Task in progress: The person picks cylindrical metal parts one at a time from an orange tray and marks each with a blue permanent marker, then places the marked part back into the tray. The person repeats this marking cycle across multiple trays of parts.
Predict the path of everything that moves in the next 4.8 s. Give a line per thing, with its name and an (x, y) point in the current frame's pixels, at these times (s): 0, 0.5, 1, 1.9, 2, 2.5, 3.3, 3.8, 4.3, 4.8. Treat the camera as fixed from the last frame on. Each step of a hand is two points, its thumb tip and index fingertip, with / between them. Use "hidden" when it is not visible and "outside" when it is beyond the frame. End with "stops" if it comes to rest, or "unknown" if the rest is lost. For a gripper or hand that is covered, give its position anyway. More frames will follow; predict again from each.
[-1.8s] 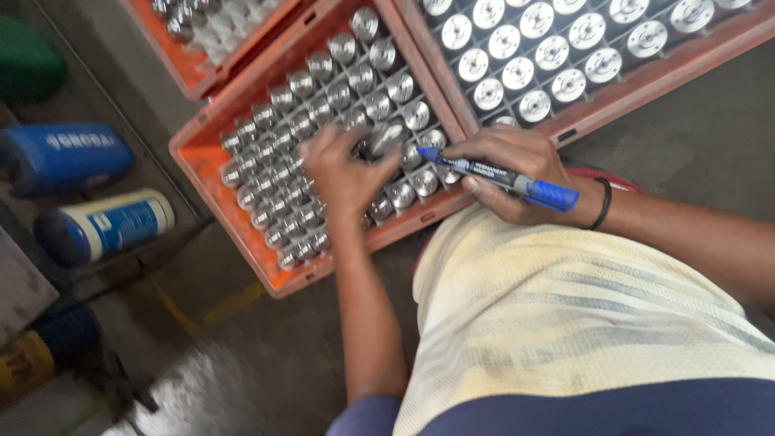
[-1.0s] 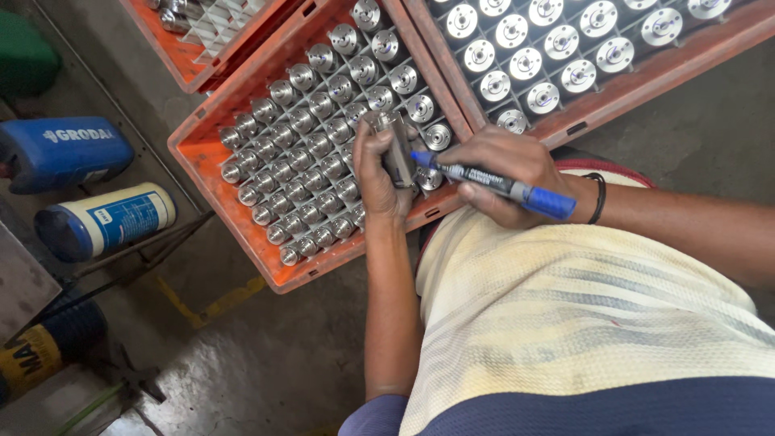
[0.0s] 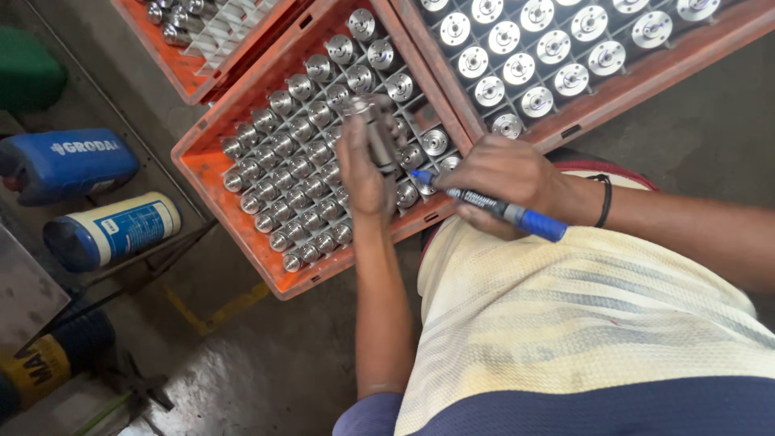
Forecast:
blue permanent marker: (489, 205) (488, 202) (514, 166) (493, 191) (489, 183) (500, 172) (505, 154) (518, 140) (503, 149) (504, 146)
steel cylindrical part: (374, 136) (401, 150) (406, 126) (421, 115) (421, 115) (421, 115) hidden hidden hidden hidden
steel cylindrical part: (400, 86) (400, 86) (400, 86) (370, 117) (393, 128) (402, 140) (427, 89) stops
steel cylindrical part: (380, 53) (380, 53) (380, 53) (380, 53) (380, 53) (380, 53) (380, 53) (345, 51) (396, 97) (387, 58)
left hand: (356, 123)/(380, 106) (398, 129)/(397, 116) (420, 133)/(399, 112) (348, 108)/(367, 84) (369, 99)/(401, 87) (394, 115)/(402, 99) (397, 75)/(366, 61) (312, 52)/(317, 31) (363, 64)/(398, 57) (398, 58)/(376, 49)
right hand: (462, 196)/(447, 177) (461, 195)/(449, 179) (480, 164)/(468, 144) (467, 188)/(454, 165) (463, 181)/(449, 159) (467, 183)/(454, 161) (471, 156)/(459, 129) (477, 143)/(466, 116) (465, 159)/(450, 130) (469, 153)/(457, 119)

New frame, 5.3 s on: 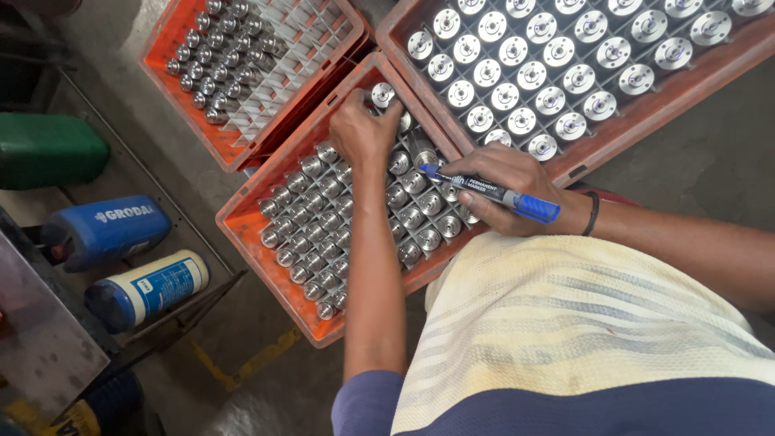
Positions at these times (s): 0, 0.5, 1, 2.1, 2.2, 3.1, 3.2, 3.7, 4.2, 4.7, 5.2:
blue permanent marker: (490, 191) (479, 193) (487, 198) (472, 215) (474, 197) (483, 197) (482, 196) (475, 216) (478, 218) (486, 198) (495, 192)
steel cylindrical part: (383, 96) (399, 157) (403, 161) (384, 97) stops
steel cylindrical part: (359, 119) (359, 119) (359, 119) (378, 160) (397, 163) (363, 116) stops
steel cylindrical part: (377, 143) (377, 143) (377, 143) (377, 143) (377, 143) (377, 143) (381, 140) (352, 155) (400, 172) (376, 145) (383, 139)
steel cylindrical part: (398, 162) (398, 162) (398, 162) (398, 162) (398, 162) (398, 162) (398, 162) (398, 162) (398, 162) (398, 162) (372, 172)
left hand: (396, 106)/(370, 99) (366, 139)/(401, 126) (390, 146)/(395, 129) (345, 137)/(379, 127) (365, 143)/(396, 131) (360, 136)/(349, 122) (382, 145)/(363, 137) (316, 150)/(350, 131) (388, 148)/(395, 128) (382, 160)/(363, 135) (387, 173)/(366, 156)
right hand: (462, 197)/(450, 172) (451, 199)/(437, 181) (458, 207)/(445, 188) (452, 210)/(436, 193) (451, 206)/(435, 189) (457, 204)/(444, 182) (457, 203)/(443, 181) (455, 217)/(437, 195) (458, 218)/(441, 198) (458, 202)/(447, 180) (465, 199)/(454, 177)

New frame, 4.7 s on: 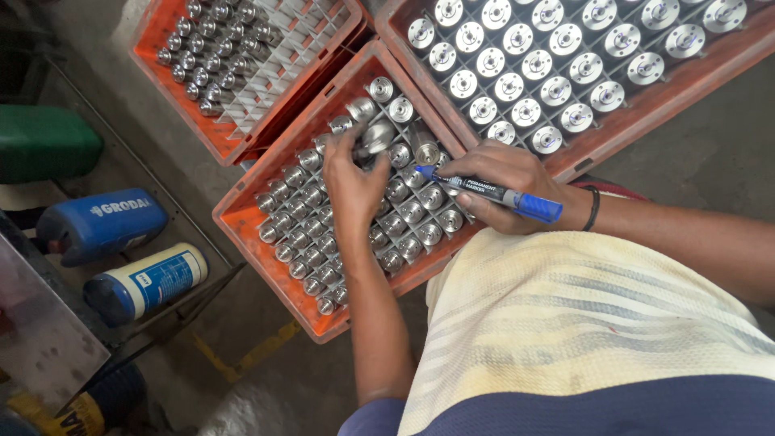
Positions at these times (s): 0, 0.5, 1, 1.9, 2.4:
blue permanent marker: (489, 191) (499, 185) (487, 199) (490, 190) (468, 222)
steel cylindrical part: (398, 155) (372, 165) (400, 169) (401, 154) (401, 154)
steel cylindrical part: hidden hidden hidden (380, 171) (363, 177)
left hand: (381, 152)/(362, 126) (386, 167)/(365, 149) (370, 152)/(395, 137) (400, 181)/(366, 171) (328, 168)/(361, 150)
right hand: (460, 196)/(449, 174) (468, 193)/(456, 170) (461, 208)/(444, 188) (460, 198)/(448, 173) (447, 223)/(426, 207)

